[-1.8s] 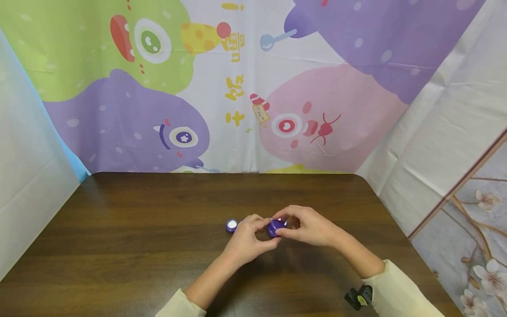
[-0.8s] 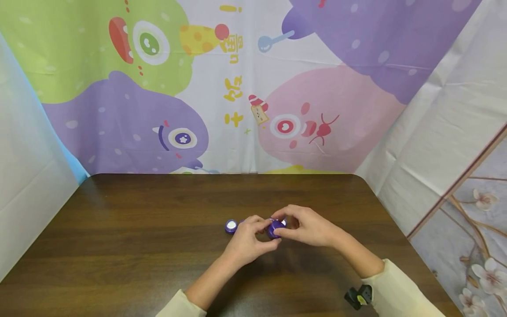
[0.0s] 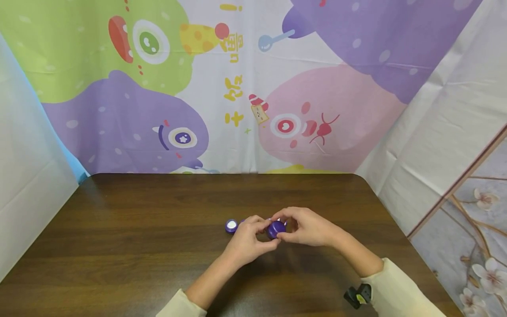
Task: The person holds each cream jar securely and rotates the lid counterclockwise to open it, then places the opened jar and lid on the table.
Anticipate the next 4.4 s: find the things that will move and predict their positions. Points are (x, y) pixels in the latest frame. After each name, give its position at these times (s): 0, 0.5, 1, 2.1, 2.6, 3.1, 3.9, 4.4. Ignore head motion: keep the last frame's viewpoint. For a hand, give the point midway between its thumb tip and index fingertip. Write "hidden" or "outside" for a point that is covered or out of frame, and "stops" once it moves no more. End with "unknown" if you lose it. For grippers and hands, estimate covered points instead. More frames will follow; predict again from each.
purple jar lid with white lining: (278, 229) (278, 231) (280, 230) (286, 228) (289, 230) (288, 234) (286, 237) (286, 238)
right hand: (272, 226) (272, 227) (276, 227) (282, 224) (285, 227) (285, 230) (282, 233) (283, 235)

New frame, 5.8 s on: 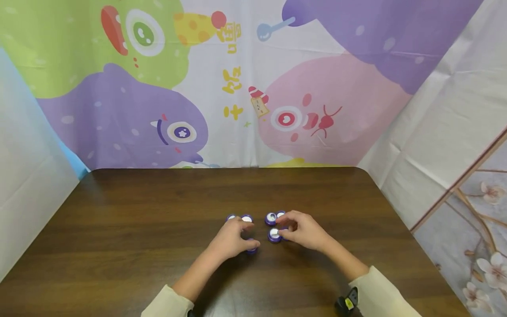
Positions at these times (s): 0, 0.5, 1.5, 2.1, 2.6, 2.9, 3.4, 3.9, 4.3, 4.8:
purple cream jar with lid: (252, 248) (252, 248) (250, 246) (249, 242) (248, 238) (248, 237) (248, 232) stops
left hand: (255, 231) (243, 241) (246, 245) (248, 243) (245, 240) (246, 237) (249, 232) (246, 230) (249, 233) (249, 233)
right hand: (274, 225) (257, 234) (248, 242) (244, 239) (243, 236) (243, 235) (245, 228) (240, 229) (242, 228) (247, 231)

